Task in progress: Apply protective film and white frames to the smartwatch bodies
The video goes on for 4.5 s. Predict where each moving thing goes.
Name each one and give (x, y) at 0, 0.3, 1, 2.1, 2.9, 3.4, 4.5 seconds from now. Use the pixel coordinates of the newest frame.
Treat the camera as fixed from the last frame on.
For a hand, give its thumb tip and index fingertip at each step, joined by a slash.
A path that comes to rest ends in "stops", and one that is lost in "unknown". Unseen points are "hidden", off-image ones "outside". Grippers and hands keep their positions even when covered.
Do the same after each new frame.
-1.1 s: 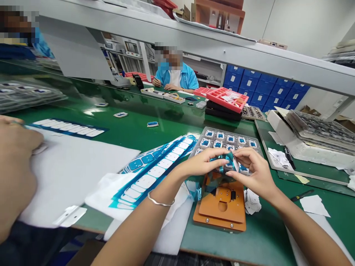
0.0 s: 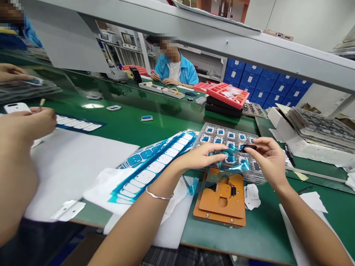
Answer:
blue film strip with white tabs: (232, 159) (230, 158) (227, 162) (234, 161) (213, 143) (183, 157) (183, 157)
black adhesive film piece: (248, 148) (246, 147) (250, 148) (240, 155) (250, 148) (236, 167) (223, 191)
left hand: (227, 157)/(231, 155) (228, 157)/(231, 156) (229, 158)/(225, 162) (236, 154)/(231, 157) (212, 133)/(213, 128) (184, 122)/(181, 113) (221, 152)/(221, 154)
right hand: (246, 148)/(252, 143) (247, 149)/(246, 147) (253, 150)/(250, 151) (246, 155)/(240, 156) (248, 151)/(252, 144) (233, 169)/(237, 161) (224, 186)/(223, 189)

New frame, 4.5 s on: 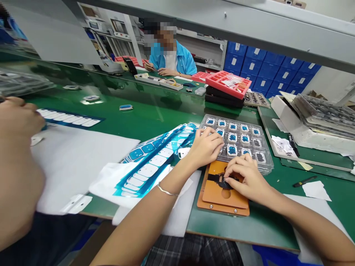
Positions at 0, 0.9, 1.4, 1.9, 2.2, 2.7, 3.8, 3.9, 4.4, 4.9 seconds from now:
white smartwatch body with blue film: (246, 153) (249, 155) (238, 160) (236, 154) (235, 156) (233, 172) (228, 180) stops
left hand: (222, 144)/(223, 146) (226, 144)/(226, 147) (241, 171)/(242, 152) (241, 175)/(232, 147) (242, 171)/(230, 150) (221, 145)/(226, 138) (220, 142)/(226, 137) (219, 142)/(226, 137) (220, 142)/(227, 138) (159, 109)/(187, 113)
right hand: (227, 177)/(225, 180) (251, 160)/(250, 157) (247, 162)/(243, 164) (238, 167)/(238, 155) (234, 168)/(238, 151) (230, 180)/(226, 164) (221, 195)/(223, 175) (222, 193)/(222, 176) (220, 192)/(220, 170) (194, 202)/(190, 163)

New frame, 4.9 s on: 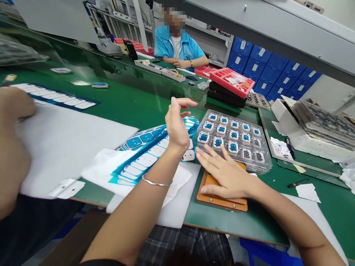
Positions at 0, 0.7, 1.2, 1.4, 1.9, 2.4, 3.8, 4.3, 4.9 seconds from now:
blue film strip with white tabs: (190, 149) (190, 149) (190, 149) (190, 149) (190, 149) (190, 149) (190, 149) (190, 149) (197, 144)
white smartwatch body with blue film: (232, 177) (239, 181) (252, 146) (249, 144) (243, 146) (245, 151) (216, 107) (210, 106) (200, 103)
white backing liner: hidden hidden (240, 147) (238, 145) (235, 149) (242, 159) (246, 191) hidden hidden
left hand: (169, 96)/(194, 105) (190, 104)/(205, 119) (235, 171)/(241, 134) (237, 167)/(239, 133) (237, 170)/(241, 136) (242, 175)/(245, 142) (202, 96)/(210, 107) unknown
right hand: (194, 195)/(192, 156) (224, 184)/(228, 171) (249, 145)/(238, 138) (246, 142)/(234, 139) (239, 147)/(237, 145) (242, 148)/(245, 152) (244, 188)/(244, 188) (249, 191)/(245, 190) (252, 183)/(249, 180)

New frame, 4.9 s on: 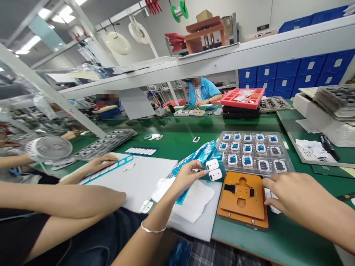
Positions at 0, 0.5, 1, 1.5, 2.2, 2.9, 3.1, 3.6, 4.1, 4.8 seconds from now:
blue film strip with white tabs: (212, 164) (243, 153) (232, 151) (228, 153) (229, 155) (231, 156) (232, 156) (236, 154) (195, 146) (222, 149)
black adhesive film piece: (212, 165) (245, 154) (239, 154) (240, 156) (242, 158) (244, 162) (246, 162) (256, 151) (242, 190) (244, 192)
left hand: (210, 170)/(203, 171) (240, 161)/(236, 154) (242, 167)/(235, 157) (239, 166)/(237, 159) (241, 169)/(236, 166) (242, 169)/(244, 172) (242, 170)/(247, 172) (239, 169)/(235, 152) (205, 148)/(190, 144) (224, 155)/(224, 153)
right hand: (271, 195)/(269, 192) (249, 165)/(242, 156) (245, 166)/(238, 158) (245, 168)/(239, 158) (245, 166)/(239, 159) (243, 169)/(239, 161) (245, 165)/(242, 159) (255, 150)/(258, 146) (241, 190)/(239, 188) (256, 161)/(254, 164)

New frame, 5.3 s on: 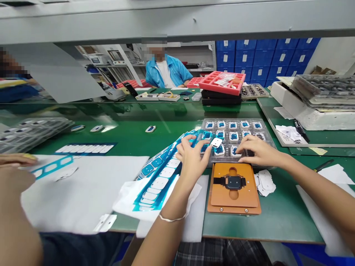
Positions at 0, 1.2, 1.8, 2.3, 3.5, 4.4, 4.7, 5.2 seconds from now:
white smartwatch body with blue film: (236, 151) (233, 150) (234, 180) (233, 181) (227, 182) (226, 183) (232, 182) (229, 167)
left hand: (210, 146)/(208, 144) (230, 163)/(228, 159) (206, 142)/(205, 144) (210, 144)/(206, 141) (193, 140)/(187, 137) (198, 141)/(198, 141) (213, 149)/(213, 150) (236, 192)/(228, 154)
right hand: (238, 160)/(236, 156) (237, 148)/(236, 147) (234, 187)/(233, 181) (233, 189)/(231, 182) (211, 205)/(201, 157) (210, 199)/(202, 156) (230, 194)/(224, 170) (235, 162)/(228, 159)

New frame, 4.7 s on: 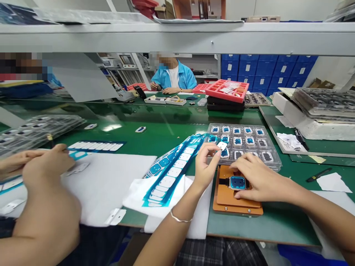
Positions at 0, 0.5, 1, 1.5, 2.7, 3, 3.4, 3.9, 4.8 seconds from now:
white smartwatch body with blue film: (237, 183) (237, 167) (232, 168) (236, 173) (220, 159) (218, 160) (213, 159) (210, 157) (209, 145)
white backing liner: hidden (237, 167) (233, 168) (239, 174) (259, 185) (262, 187) (263, 191) stops
left hand: (221, 151)/(221, 152) (241, 190)/(236, 156) (239, 188)/(237, 156) (244, 194)/(244, 162) (206, 154)/(227, 148) (204, 152)/(228, 149) (206, 145)/(224, 151) (200, 140)/(219, 151) (197, 131)/(212, 140)
right hand: (234, 193)/(229, 172) (243, 162)/(234, 160) (237, 167)/(237, 160) (236, 172)/(239, 170) unknown

